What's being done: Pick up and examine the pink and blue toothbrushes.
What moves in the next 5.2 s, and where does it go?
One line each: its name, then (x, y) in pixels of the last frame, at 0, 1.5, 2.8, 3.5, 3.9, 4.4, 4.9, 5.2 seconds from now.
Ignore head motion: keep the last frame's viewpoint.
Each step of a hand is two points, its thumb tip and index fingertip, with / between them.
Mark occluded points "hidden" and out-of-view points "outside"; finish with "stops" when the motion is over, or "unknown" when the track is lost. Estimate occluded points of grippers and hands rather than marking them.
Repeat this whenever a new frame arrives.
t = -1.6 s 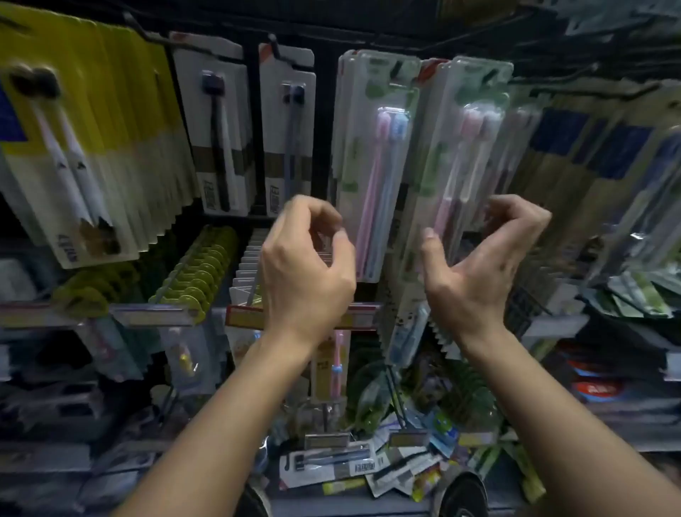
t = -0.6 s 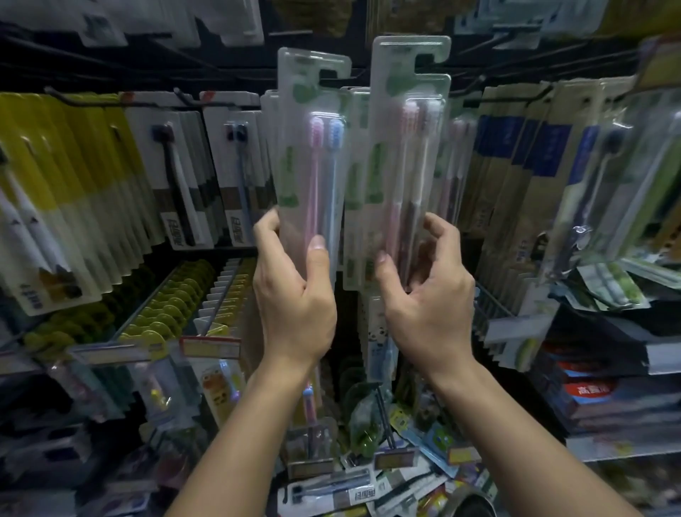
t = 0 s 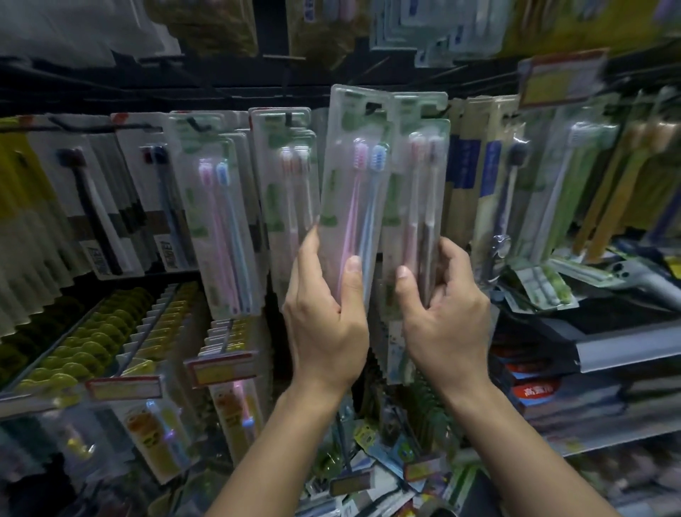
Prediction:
pink and blue toothbrush pack: (353, 200) (348, 187) (346, 190) stops
pink and gray toothbrush pack: (415, 203) (388, 184) (389, 185) stops
pink and blue toothbrush pack: (218, 219) (218, 219) (218, 219) (218, 219) (218, 219) (215, 210) (201, 215) (190, 208)
pink and gray toothbrush pack: (289, 208) (289, 208) (289, 208) (289, 208) (289, 208) (297, 204) (296, 202) (298, 190)
left hand: (347, 256)/(313, 223) (359, 215)/(316, 192) (362, 240)/(327, 226) (323, 263)/(335, 248) (230, 268)/(187, 254) (238, 274)/(186, 268) (212, 276)/(195, 279) (197, 276)/(179, 267)
right hand: (406, 265)/(435, 240) (384, 221)/(406, 211) (384, 241)/(407, 208) (356, 256)/(364, 246) (282, 276)/(336, 239) (291, 269)/(329, 246) (303, 268)/(336, 244) (303, 263)/(334, 237)

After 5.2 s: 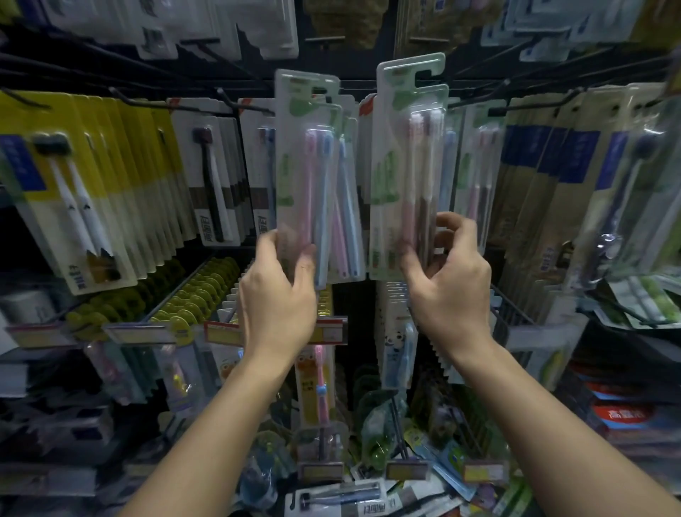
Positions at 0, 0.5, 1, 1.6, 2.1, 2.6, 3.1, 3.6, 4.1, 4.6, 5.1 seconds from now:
pink and blue toothbrush pack: (309, 181) (361, 159) (451, 186) (462, 187) (455, 183) (442, 175) (436, 175) (438, 176) (443, 174) stops
pink and gray toothbrush pack: (409, 171) (477, 165) (525, 181) (529, 193) (501, 185) (485, 175) (483, 175) (483, 177) (481, 175) (487, 176) (487, 177)
left hand: (309, 242)/(290, 234) (363, 235)/(342, 228) (445, 246)/(414, 245) (468, 236)/(438, 236) (457, 222)/(436, 230) (445, 214)/(428, 223) (441, 217)/(414, 220) (446, 238)/(397, 216) (468, 237)/(410, 210) (472, 248)/(422, 208) (470, 259)/(446, 225)
right hand: (401, 241)/(433, 220) (445, 237)/(481, 217) (504, 241)/(538, 223) (515, 246)/(542, 231) (493, 229)/(516, 209) (476, 221)/(499, 206) (482, 220)/(509, 203) (479, 222)/(508, 203) (478, 222)/(488, 233) (481, 225)/(493, 234) (484, 227)/(494, 219)

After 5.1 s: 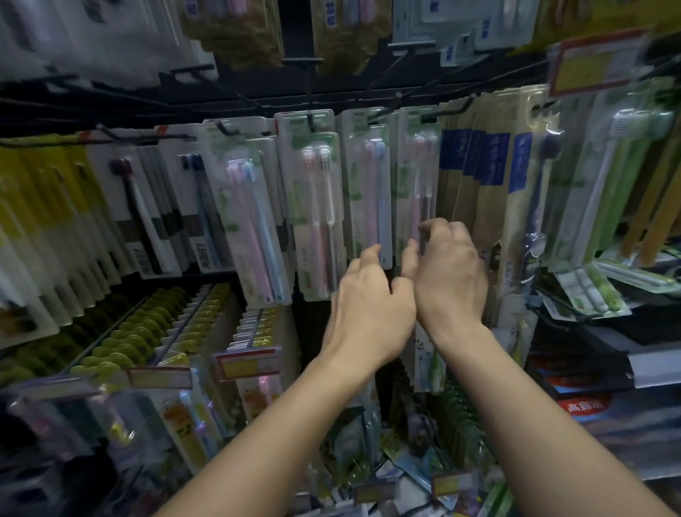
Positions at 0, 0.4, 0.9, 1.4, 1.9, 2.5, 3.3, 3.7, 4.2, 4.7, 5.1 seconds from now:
pink and blue toothbrush pack: (248, 213) (248, 213) (248, 213) (246, 206) (232, 203) (256, 191) (369, 193) (377, 201) (372, 188) (370, 182) (369, 182)
pink and gray toothbrush pack: (314, 206) (314, 206) (314, 206) (318, 200) (317, 197) (348, 186) (432, 190) (441, 199) (423, 184) stops
left hand: (398, 272)/(376, 237) (341, 276)/(346, 277) (276, 261)/(232, 250) (276, 255)/(229, 248) (268, 256)/(221, 255) (282, 259)/(229, 238) (388, 247)/(332, 216) (401, 236)/(348, 210) (399, 221)/(342, 207) (388, 223)/(343, 208) (388, 227)/(336, 203)
right hand: (414, 236)/(426, 227) (376, 244)/(384, 242) (313, 258)/(358, 230) (315, 259)/(353, 232) (320, 259)/(353, 231) (330, 257)/(363, 232) (426, 246)/(457, 219) (436, 244)/(462, 222) (415, 228)/(433, 218) (415, 227)/(444, 212) (418, 230)/(446, 210)

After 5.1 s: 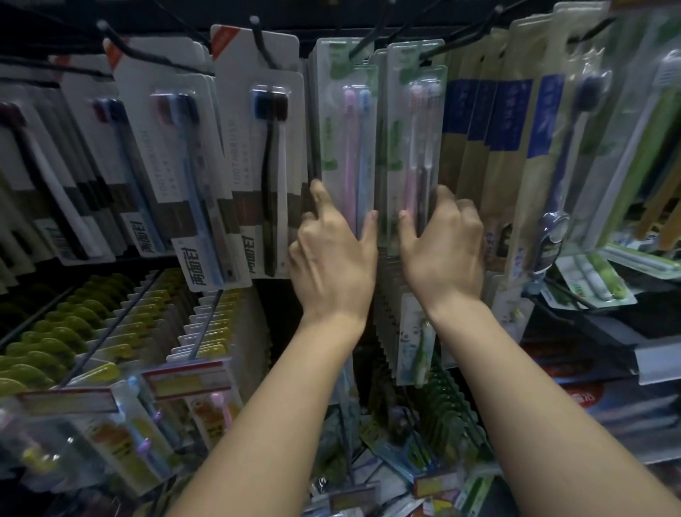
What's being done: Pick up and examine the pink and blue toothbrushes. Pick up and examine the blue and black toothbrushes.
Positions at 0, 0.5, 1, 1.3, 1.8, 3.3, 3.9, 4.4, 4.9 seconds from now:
pink and gray toothbrush pack: (414, 144) (412, 145) (413, 148) (411, 159) stops
blue toothbrush pack with white card: (183, 171) (183, 171) (183, 171) (183, 171) (183, 171) (183, 171) (187, 171) (171, 162) (142, 151)
left hand: (371, 202)/(307, 171) (377, 215)/(306, 184) (373, 221)/(310, 176) (376, 237)/(321, 180) (362, 259)/(350, 219) (235, 242)/(160, 223) (243, 241)/(163, 225) (226, 239)/(144, 223) (209, 243)/(103, 193)
right hand: (408, 206)/(441, 182) (405, 208)/(447, 184) (405, 205)/(439, 183) (413, 204)/(455, 176) (389, 215)/(419, 194) (280, 241)/(332, 212) (276, 242)/(327, 214) (278, 243)/(327, 209) (287, 251)/(335, 214)

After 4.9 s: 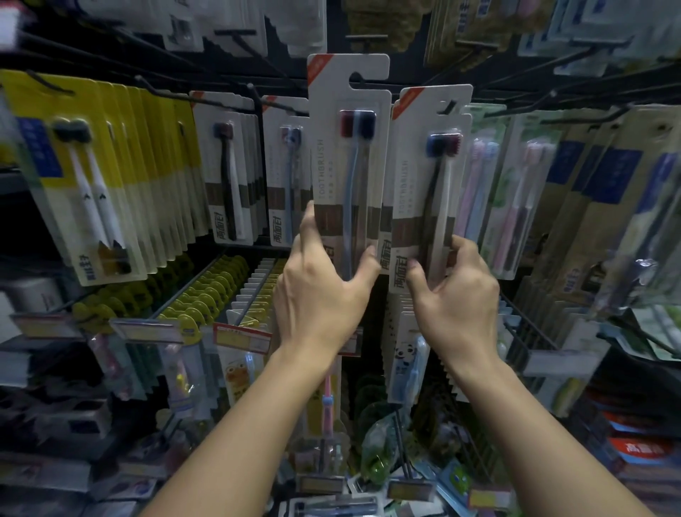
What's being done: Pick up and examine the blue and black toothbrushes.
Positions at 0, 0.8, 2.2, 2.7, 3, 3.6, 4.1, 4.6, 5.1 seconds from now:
blue toothbrush pack with white card: (349, 173) (280, 173) (156, 180) (153, 180) (149, 179) (184, 176) (204, 171) (214, 167) (219, 167)
black toothbrush pack with white card: (426, 192) (361, 185) (278, 182) (274, 182) (281, 182) (272, 187) (268, 174) (282, 172) (292, 172)
left hand: (375, 241)/(306, 196) (305, 246)/(241, 211) (192, 246)/(118, 211) (185, 247)/(108, 209) (186, 242)/(110, 209) (206, 227)/(139, 192) (218, 216)/(161, 186) (228, 213)/(177, 185) (234, 212)/(185, 182)
right hand: (413, 257)/(452, 235) (374, 260)/(403, 222) (305, 250)/(335, 220) (304, 249)/(334, 217) (301, 248)/(333, 218) (269, 245)/(307, 234) (253, 223)/(287, 235) (273, 221)/(295, 229) (281, 222)/(316, 214)

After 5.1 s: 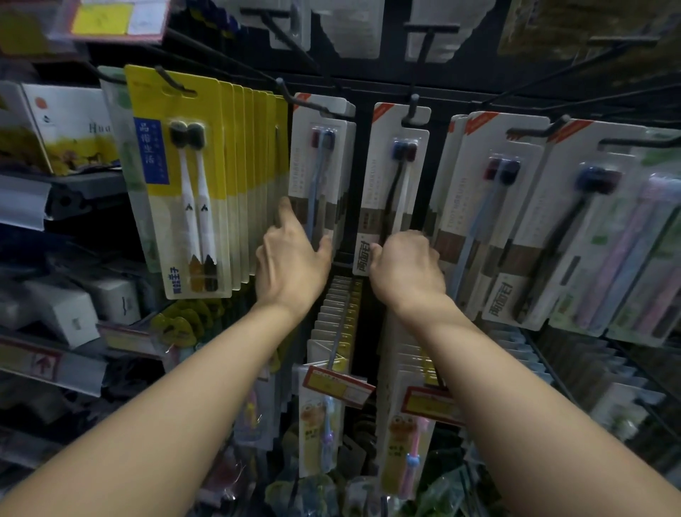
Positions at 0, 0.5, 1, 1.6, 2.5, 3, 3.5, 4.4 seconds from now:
blue toothbrush pack with white card: (482, 213) (482, 213) (482, 213) (482, 213) (482, 213) (482, 216) (489, 214) (500, 201)
black toothbrush pack with white card: (557, 226) (557, 226) (557, 226) (557, 226) (557, 226) (560, 228) (576, 230) (590, 222)
left hand: (325, 230)/(278, 193) (328, 238)/(276, 196) (327, 238)/(275, 190) (419, 252)/(390, 211) (484, 275)/(429, 237) (484, 280)/(426, 236) (488, 291)/(429, 245) (498, 291)/(432, 240)
right hand: (372, 245)/(408, 238) (382, 249)/(432, 221) (378, 259)/(430, 220) (445, 282)/(448, 275) (520, 288)/(573, 278) (541, 291)/(584, 275) (555, 304)/(601, 284) (562, 311)/(609, 291)

